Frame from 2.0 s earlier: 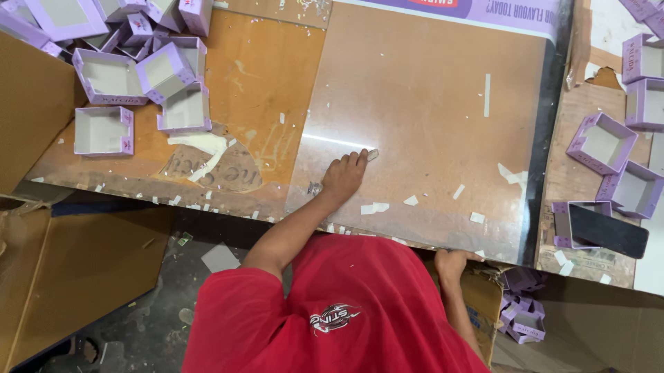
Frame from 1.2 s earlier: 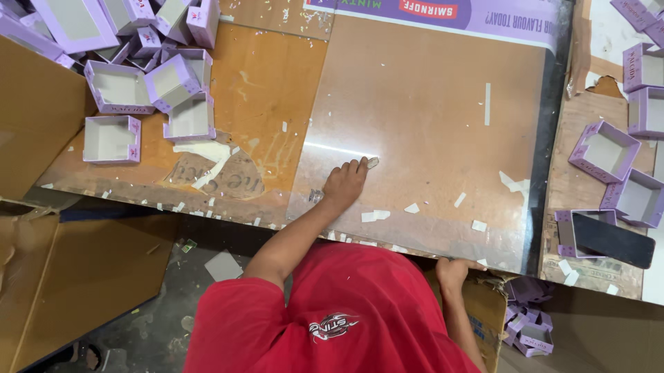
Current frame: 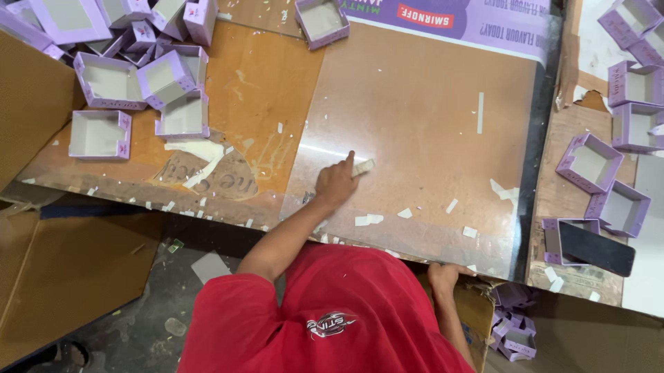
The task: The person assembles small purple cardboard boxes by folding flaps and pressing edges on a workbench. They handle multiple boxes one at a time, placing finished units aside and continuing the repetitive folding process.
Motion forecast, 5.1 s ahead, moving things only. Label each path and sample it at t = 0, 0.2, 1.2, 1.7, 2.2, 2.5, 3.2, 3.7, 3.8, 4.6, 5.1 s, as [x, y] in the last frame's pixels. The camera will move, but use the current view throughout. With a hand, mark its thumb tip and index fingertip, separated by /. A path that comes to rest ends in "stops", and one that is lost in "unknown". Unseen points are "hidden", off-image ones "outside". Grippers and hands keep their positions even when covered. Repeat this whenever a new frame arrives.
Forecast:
small wooden tool with taped tip: [360, 168] [350, 133] [382, 225] [380, 207] [378, 192] [382, 194] [382, 205] [383, 213] [377, 216] [378, 170] [378, 229]
small purple cardboard box: [322, 21] [322, 21] [405, 198] [398, 200] [398, 197] [394, 193] [393, 195] [400, 193] [403, 195] [436, 201] [434, 201]
left hand: [360, 175]/[350, 154] [343, 137]/[342, 125] [383, 230]/[383, 213] [361, 194]/[370, 181] [363, 198]/[379, 185] [370, 202]/[384, 190] [377, 215]/[387, 210] [376, 214]/[382, 210] [367, 224]/[379, 216] [387, 178]/[400, 174] [369, 228]/[384, 224]
right hand: [434, 259]/[462, 258] [435, 260]/[457, 255] [420, 200]/[432, 171] [407, 205]/[410, 172] [400, 194]/[402, 169] [393, 188]/[402, 173] [400, 177]/[402, 171] [394, 181]/[405, 171] [400, 182]/[409, 166] [388, 216]/[394, 217] [389, 218]/[396, 216]

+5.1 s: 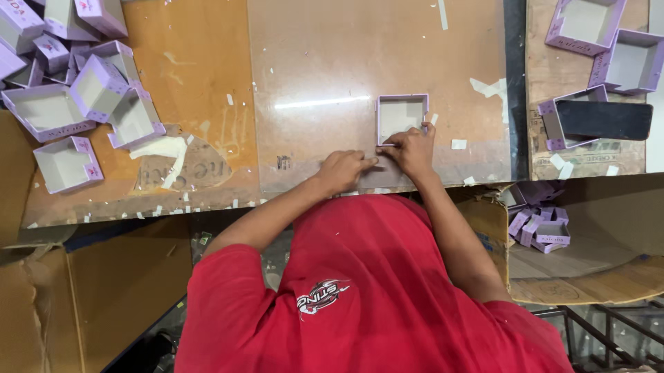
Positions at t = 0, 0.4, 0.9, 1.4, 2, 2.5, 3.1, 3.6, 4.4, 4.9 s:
small wooden tool with taped tip: [371, 166] [375, 137] [376, 139] [344, 82] [351, 99] [369, 147] [361, 130] [377, 88] [372, 106] [355, 74]
small purple cardboard box: [403, 119] [402, 119] [402, 119] [401, 120] [401, 120] [401, 120] [405, 119] [385, 118] [392, 117] [396, 110]
left hand: [362, 167]/[377, 158] [373, 140]/[381, 128] [372, 142]/[381, 134] [372, 85]/[375, 67] [363, 106]/[383, 98] [359, 152]/[376, 144] [358, 135]/[363, 116] [372, 96]/[380, 71] [388, 113]/[403, 89] [355, 77]/[351, 62]
right hand: [380, 150]/[388, 146] [377, 149]/[389, 145] [376, 149]/[390, 146] [377, 151]/[388, 147] [377, 151]/[388, 147] [379, 149]/[387, 146] [378, 149]/[386, 138] [389, 141]/[387, 128] [390, 144]/[387, 144] [391, 147]/[389, 141]

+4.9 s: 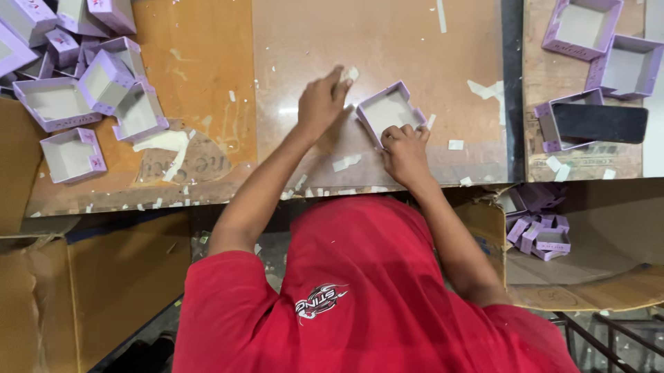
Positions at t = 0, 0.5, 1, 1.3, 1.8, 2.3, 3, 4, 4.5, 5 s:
small wooden tool with taped tip: [348, 78] [354, 117] [367, 123] [366, 112] [363, 113] [377, 142] [334, 128] [340, 134] [272, 1] [394, 117]
small purple cardboard box: [390, 114] [390, 113] [383, 106] [380, 104] [379, 107] [389, 107] [403, 113] [580, 201] hidden hidden
small purple cardboard box: hidden hidden hidden hidden hidden hidden hidden outside outside [372, 72]
left hand: [347, 82]/[343, 66] [351, 125]/[352, 113] [354, 134]/[366, 113] [359, 124]/[361, 107] [356, 123]/[359, 112] [372, 153]/[378, 142] [331, 137]/[329, 130] [342, 140]/[336, 123] [300, 4]/outside [397, 125]/[396, 108]
right hand: [385, 150]/[383, 145] [416, 119]/[420, 104] [401, 124]/[396, 91] [393, 125]/[391, 89] [393, 126]/[389, 90] [411, 109]/[414, 84] [380, 134]/[380, 122] [582, 202]/[593, 197] [489, 154]/[493, 150] [439, 140]/[439, 135]

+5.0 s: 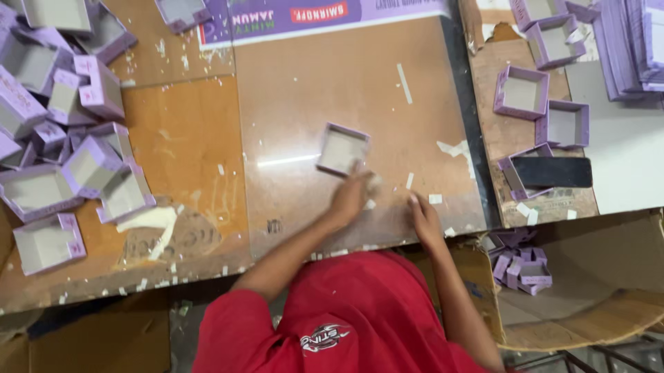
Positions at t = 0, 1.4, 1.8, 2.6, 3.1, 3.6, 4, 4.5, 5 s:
small wooden tool with taped tip: [369, 183] [352, 215] [330, 182] [329, 171] [353, 215] [339, 181] [336, 167] [354, 210] [353, 197]
small purple cardboard box: [343, 150] [334, 193] [333, 193] [359, 174] stops
left hand: [372, 191]/[370, 175] [340, 219]/[348, 206] [322, 195]/[328, 177] [320, 180]/[331, 162] [341, 227]/[355, 214] [330, 192]/[343, 173] [330, 173]/[337, 157] [347, 215]/[358, 200] [347, 203]/[354, 189]
right hand: [413, 200]/[413, 194] [336, 189]/[330, 159] [336, 189]/[330, 162] [351, 204]/[352, 195] [360, 202]/[372, 189] [359, 204]/[371, 193] [361, 201]/[371, 193] [366, 199]/[370, 190] [359, 204]/[372, 191]

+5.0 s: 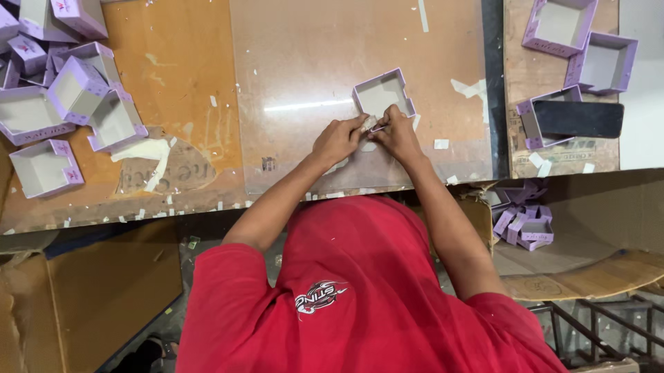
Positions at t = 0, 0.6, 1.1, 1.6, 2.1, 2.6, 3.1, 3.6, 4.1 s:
small wooden tool with taped tip: [366, 124] [367, 125] [352, 81] [359, 117] [357, 86] [375, 96] [373, 91] [376, 100] [372, 77]
small purple cardboard box: [383, 98] [382, 99] [386, 96] [384, 96] [376, 98] [373, 108] stops
left hand: [360, 130]/[369, 116] [359, 132]/[368, 118] [354, 86]/[356, 70] [350, 125]/[363, 111] [349, 98]/[352, 68] [363, 111]/[377, 86] [360, 108]/[377, 84] [368, 118]/[378, 90] [362, 90]/[374, 69]
right hand: [370, 135]/[387, 120] [371, 133]/[386, 120] [373, 130]/[388, 117] [372, 129]/[385, 115] [389, 120]/[385, 113] [382, 129]/[379, 122] stops

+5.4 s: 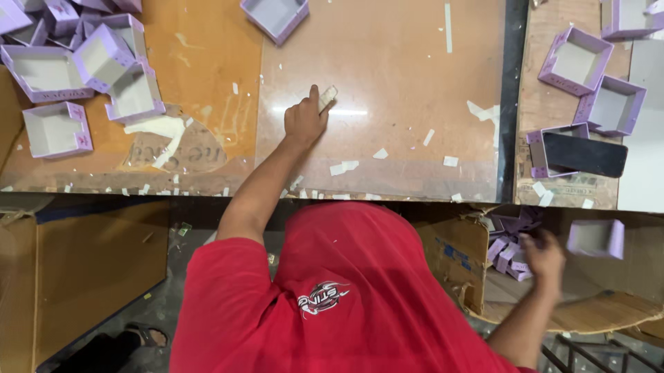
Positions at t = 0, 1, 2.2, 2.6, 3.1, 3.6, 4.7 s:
small wooden tool with taped tip: [325, 99] [398, 177] [368, 146] [362, 114] [360, 121] [363, 118] [359, 111]
small purple cardboard box: [275, 15] [412, 143] [377, 123] [376, 123] [376, 123] [376, 122] [407, 123]
left hand: [329, 105]/[314, 88] [386, 176]/[395, 167] [355, 150]/[367, 136] [349, 130]/[358, 113] [350, 133]/[362, 116] [355, 129]/[360, 115] [369, 116]/[385, 103]
right hand: [520, 230]/[541, 224] [434, 148]/[444, 123] [385, 119]/[386, 87] [385, 120]/[388, 89] [385, 119]/[387, 89] [388, 119]/[387, 90] [389, 151]/[394, 148]

